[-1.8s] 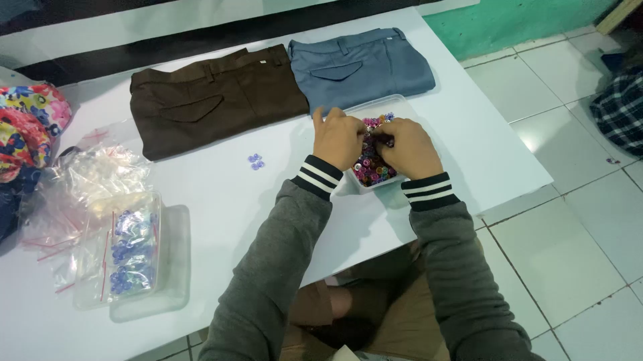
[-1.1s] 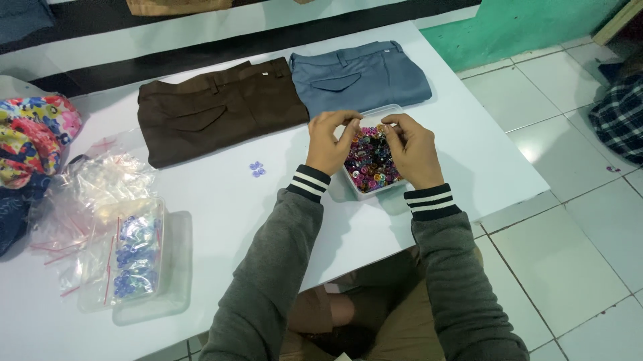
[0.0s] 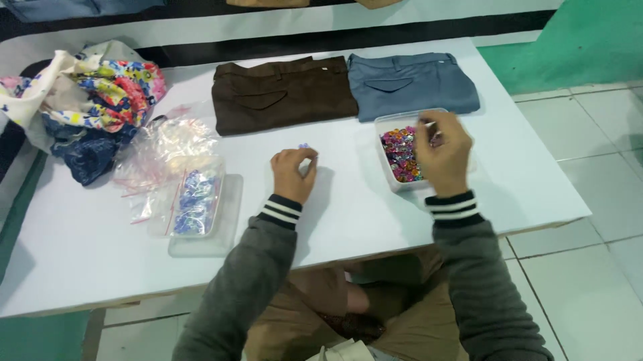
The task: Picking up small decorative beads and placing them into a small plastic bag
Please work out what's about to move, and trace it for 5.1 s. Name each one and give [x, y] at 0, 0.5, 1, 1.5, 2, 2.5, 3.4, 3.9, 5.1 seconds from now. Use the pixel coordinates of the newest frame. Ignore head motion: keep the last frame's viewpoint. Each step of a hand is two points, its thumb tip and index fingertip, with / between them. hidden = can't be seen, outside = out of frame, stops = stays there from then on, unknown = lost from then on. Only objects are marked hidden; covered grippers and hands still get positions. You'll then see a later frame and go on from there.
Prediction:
left hand: [313, 163]/[316, 156] [299, 166]/[303, 160] [297, 165]/[300, 159] [293, 163]/[296, 159] [297, 160]/[291, 165] [289, 165]/[289, 173] [417, 144]/[419, 142] [423, 148]/[424, 140] [404, 153]/[403, 153]
right hand: [424, 124]/[421, 116] [316, 157]/[311, 154] [316, 157]/[313, 154] [316, 155]/[313, 153] [316, 161]/[327, 168] [322, 178]/[337, 186] [444, 150]/[438, 154] [445, 133]/[449, 114] [435, 154]/[416, 128]

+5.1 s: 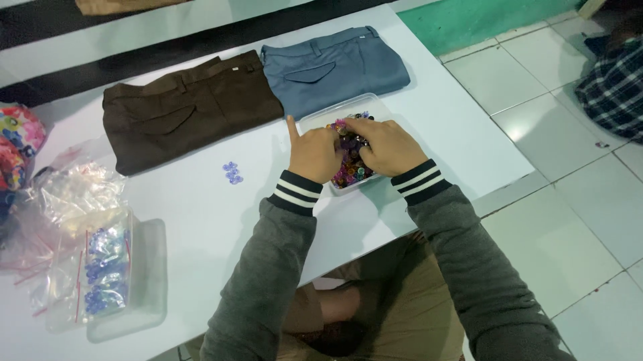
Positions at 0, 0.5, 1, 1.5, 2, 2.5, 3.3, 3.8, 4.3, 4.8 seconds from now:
left hand: [337, 149]/[336, 149] [336, 138]/[338, 135] [340, 145]/[339, 146] [340, 139]/[340, 142] [337, 132]/[338, 129] [332, 131]/[331, 126] [333, 125]/[327, 118] [248, 188]/[242, 183] [236, 193]/[232, 189] [234, 192]/[230, 187]
right hand: [367, 146]/[342, 120] [367, 153]/[342, 124] [374, 137]/[354, 97] [371, 133]/[354, 99] [377, 132]/[362, 93] [357, 134]/[342, 128] [359, 115]/[358, 112] [317, 136]/[317, 134] [236, 187]/[236, 183] [239, 186]/[235, 178]

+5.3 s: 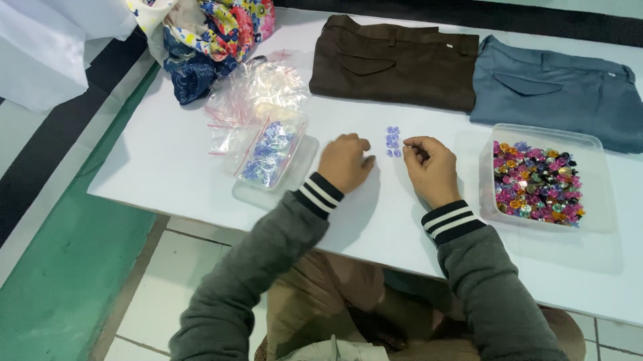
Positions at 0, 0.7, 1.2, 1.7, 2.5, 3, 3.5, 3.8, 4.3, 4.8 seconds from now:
small clear zip bag: hidden hidden hidden [277, 69] [392, 144] [395, 136] [414, 120] [400, 125] [410, 119] [395, 128]
left hand: [369, 159]/[367, 150] [309, 111]/[295, 84] [281, 76]/[286, 70] [263, 52]/[268, 56] [390, 124]/[398, 115] [378, 113]/[383, 114] [400, 131]/[404, 134] [396, 127]/[389, 144] [400, 129]/[403, 131] [396, 139]/[388, 147]
right hand: [408, 149]/[405, 148] [407, 144]/[404, 142] [406, 143]/[402, 143] [406, 145]/[402, 144] [415, 137]/[414, 119] [412, 141]/[409, 143] [421, 135]/[421, 133] [388, 150]/[400, 137] [400, 141]/[402, 136] [416, 131]/[418, 133]

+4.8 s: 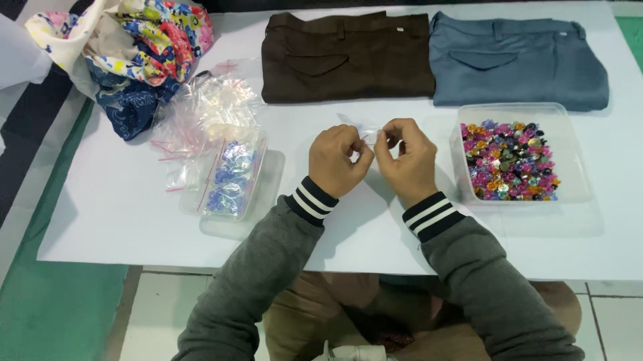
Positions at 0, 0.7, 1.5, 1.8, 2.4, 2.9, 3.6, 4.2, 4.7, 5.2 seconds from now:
small clear zip bag: [360, 132] [357, 122] [357, 133] [361, 136] [339, 133] [337, 137] [329, 127] [346, 139] [326, 120] [343, 135]
translucent blue bead: [358, 153] [358, 153] [358, 153] [358, 153] [358, 153] [358, 153] [356, 147] [360, 131] hidden hidden
left hand: [363, 143]/[357, 153] [354, 140]/[349, 115] [358, 148]/[360, 116] [357, 151]/[364, 117] [349, 149]/[345, 114] [347, 152]/[346, 121] [348, 137]/[332, 109] [366, 154]/[354, 123] [347, 128]/[326, 104] [360, 147]/[347, 118]
right hand: [383, 132]/[385, 134] [361, 125]/[361, 111] [363, 134]/[359, 117] [365, 134]/[361, 103] [371, 134]/[365, 120] [370, 151]/[366, 147] [359, 158]/[355, 147] [365, 134]/[363, 118] [363, 149]/[358, 136] [371, 125]/[366, 120]

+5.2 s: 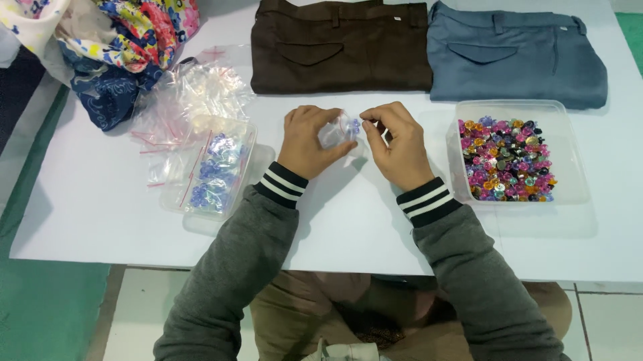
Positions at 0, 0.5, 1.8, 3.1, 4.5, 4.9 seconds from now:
small clear zip bag: [337, 131] [320, 115] [318, 118] [319, 117] [333, 128] [321, 119]
left hand: [354, 144]/[341, 113] [343, 124]/[320, 96] [342, 124]/[318, 97] [344, 126]/[321, 101] [350, 139]/[334, 112] [343, 126]/[322, 102]
right hand: [366, 122]/[361, 116] [355, 143]/[350, 130] [358, 140]/[353, 131] [352, 139]/[349, 135] [351, 119]/[341, 108] [348, 136]/[342, 131]

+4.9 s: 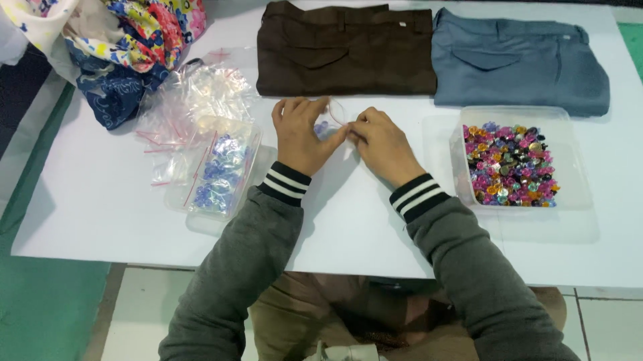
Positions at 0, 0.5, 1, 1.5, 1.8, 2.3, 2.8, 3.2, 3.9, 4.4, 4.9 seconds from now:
small clear zip bag: [328, 120] [337, 128] [341, 132] [360, 159] [353, 159] [362, 158] [358, 116] [354, 127] [350, 126] [348, 127] [359, 135]
left hand: [349, 128]/[329, 104] [356, 137]/[340, 111] [355, 143]/[345, 92] [360, 148]/[348, 148] [341, 144]/[335, 143] [346, 148]/[348, 145] [350, 114]/[351, 119] [351, 153]/[352, 152] [337, 142]/[349, 109] [341, 142]/[347, 110] [337, 142]/[345, 140]
right hand: [354, 138]/[347, 133] [354, 124]/[344, 113] [358, 127]/[356, 131] [356, 131]/[357, 139] [354, 148]/[359, 145] [359, 153]/[355, 128] [372, 116]/[366, 117] [366, 158]/[367, 156] [353, 174]/[350, 148] [337, 189]/[345, 148] [340, 171]/[347, 149]

